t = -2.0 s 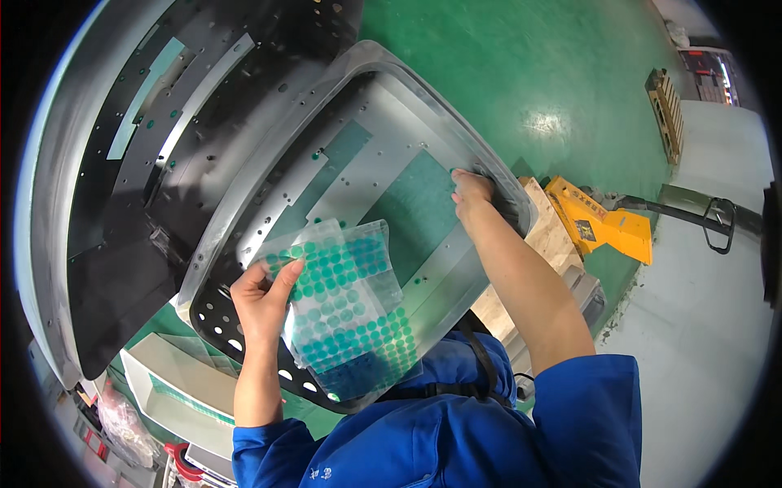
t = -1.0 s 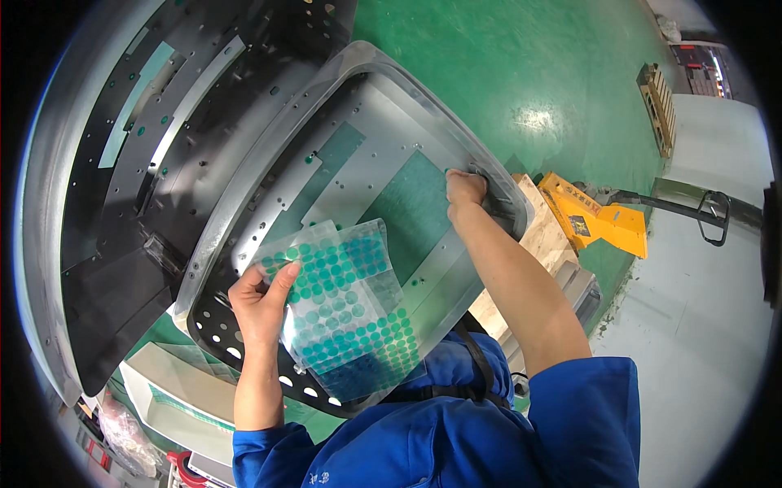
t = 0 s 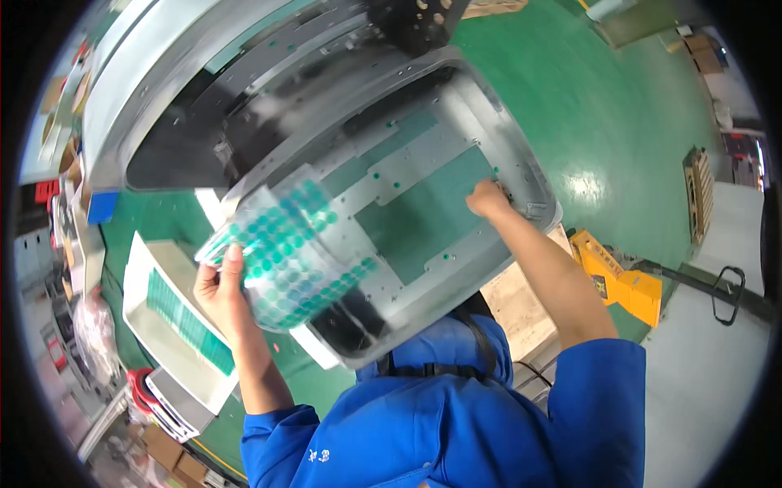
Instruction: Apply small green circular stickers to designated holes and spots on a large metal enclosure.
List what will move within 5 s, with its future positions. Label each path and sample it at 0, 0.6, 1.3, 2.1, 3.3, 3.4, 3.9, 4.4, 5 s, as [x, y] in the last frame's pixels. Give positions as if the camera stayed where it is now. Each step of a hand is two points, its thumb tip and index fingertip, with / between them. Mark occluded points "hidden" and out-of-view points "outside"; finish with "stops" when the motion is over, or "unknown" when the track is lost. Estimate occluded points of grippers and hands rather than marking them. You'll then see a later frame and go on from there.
large gray metal enclosure: [397, 207] [420, 270] [377, 180] [386, 198] stops
bunch of green dot sticker sheets: [293, 250] [252, 410] [186, 322] [380, 301] [409, 235] [410, 234] [408, 234] [418, 241] [478, 236]
left hand: [232, 247]/[229, 241] [209, 402]/[215, 391] [214, 297]/[221, 287] [349, 284]/[345, 283] [354, 205]/[357, 210] [355, 206]/[358, 210] [354, 204]/[357, 208] [369, 219]/[370, 224] [454, 192]/[450, 199]
right hand: [466, 191]/[483, 181] [455, 338]/[477, 310] [519, 70]/[497, 78] [409, 258]/[366, 217] [362, 109]/[362, 109] [362, 109]/[362, 109] [360, 110]/[362, 107] [353, 110]/[351, 97] [477, 173]/[478, 169]

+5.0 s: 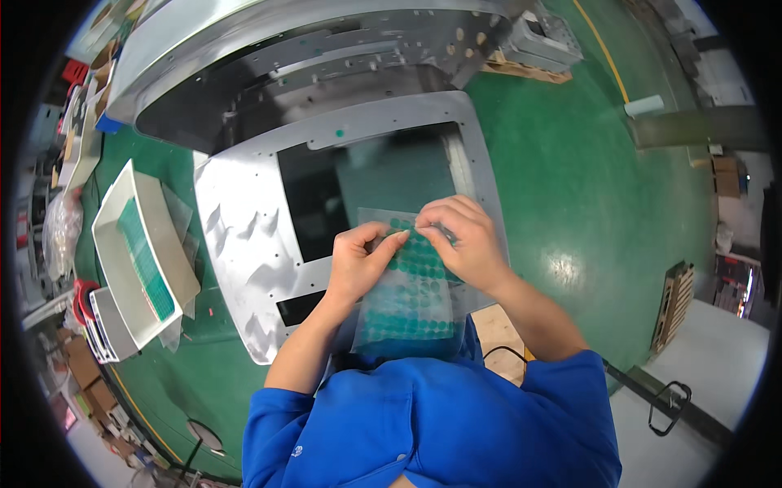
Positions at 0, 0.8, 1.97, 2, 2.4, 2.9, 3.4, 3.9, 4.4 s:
bunch of green dot sticker sheets: [409, 283] [425, 271] [382, 366] [381, 372] [368, 394] [371, 357] [372, 349] [370, 350] [359, 370]
small green round sticker: hidden hidden hidden hidden [338, 363] [345, 308] [374, 239] [373, 236] [367, 245]
left hand: [403, 236]/[399, 240] [406, 220]/[400, 227] [359, 328]/[360, 322] [356, 335]/[358, 328] [343, 354]/[345, 345] [347, 316]/[350, 316] [344, 310]/[348, 311] [342, 312]/[347, 311] [341, 332]/[343, 326]
right hand: [429, 227]/[431, 223] [477, 164]/[477, 161] [390, 322]/[386, 306] [387, 327]/[383, 314] [353, 356]/[350, 348] [363, 301]/[364, 299] [385, 231]/[387, 232] [383, 231]/[387, 226] [335, 330]/[332, 321]

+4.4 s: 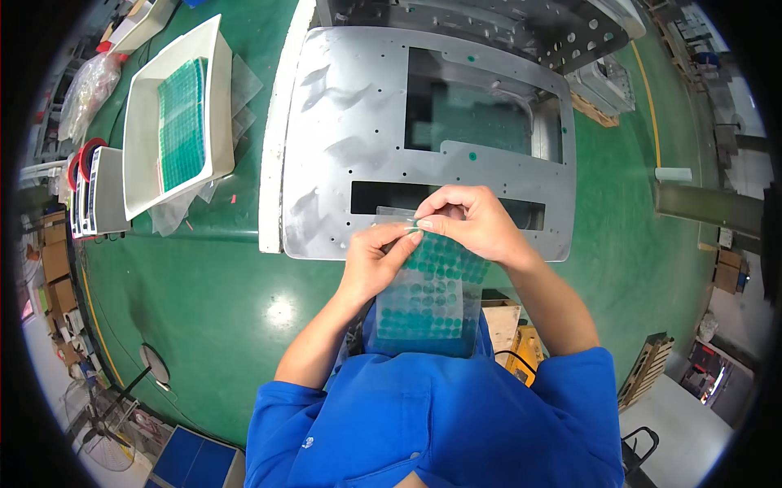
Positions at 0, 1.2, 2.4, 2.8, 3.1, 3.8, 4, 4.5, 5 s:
bunch of green dot sticker sheets: [428, 284] [427, 290] [432, 284] [424, 287] [413, 292] [424, 306] [428, 302] [417, 294] [417, 291]
small green round sticker: hidden [427, 229] [456, 178] stops
small green round sticker: hidden hidden hidden hidden hidden hidden [477, 257] [501, 230] [500, 229]
left hand: [418, 236]/[419, 231] [426, 243]/[420, 242] [426, 235]/[421, 238] [404, 237]/[400, 240] [399, 258]/[393, 247] [411, 262]/[404, 260] [416, 256]/[409, 258] [397, 244]/[386, 250] [397, 243]/[385, 250]
right hand: [424, 223]/[420, 216] [439, 229]/[440, 222] [465, 178]/[467, 178] [465, 187]/[471, 176] [457, 261]/[456, 253] [476, 270]/[478, 263] [482, 262]/[485, 258] [506, 230]/[506, 229] [505, 230]/[507, 229]

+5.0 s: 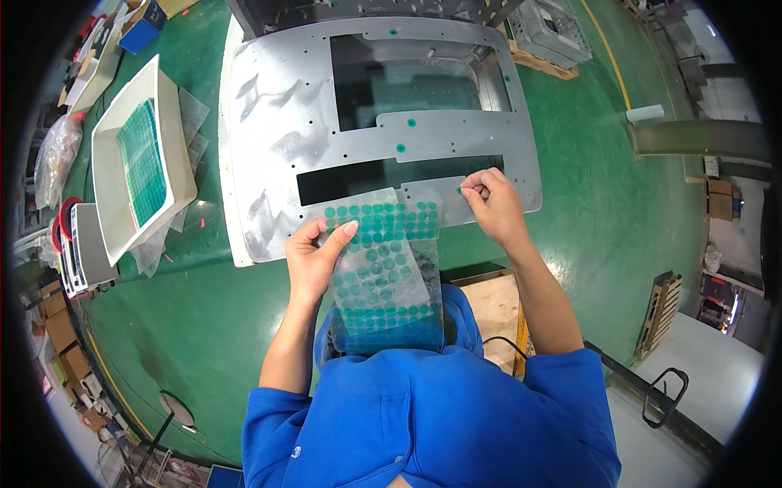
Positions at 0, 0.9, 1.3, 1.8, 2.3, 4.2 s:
large gray metal enclosure: [382, 131] [382, 131] [382, 131] [382, 131] [382, 131] [364, 27]
bunch of green dot sticker sheets: [384, 271] [325, 253] [301, 212] [299, 212] [297, 212] [158, 85]
small green round sticker: hidden [355, 181] [323, 88] [321, 87] [320, 87] hidden
left hand: [352, 226]/[343, 236] [289, 223]/[285, 219] [262, 202]/[262, 202] [266, 204]/[264, 202] [264, 205]/[262, 203] [187, 72]/[179, 64]
right hand: [467, 191]/[468, 190] [364, 180]/[362, 174] [330, 87]/[331, 85] [327, 85]/[329, 83] [325, 87]/[329, 79] [526, 71]/[511, 68]

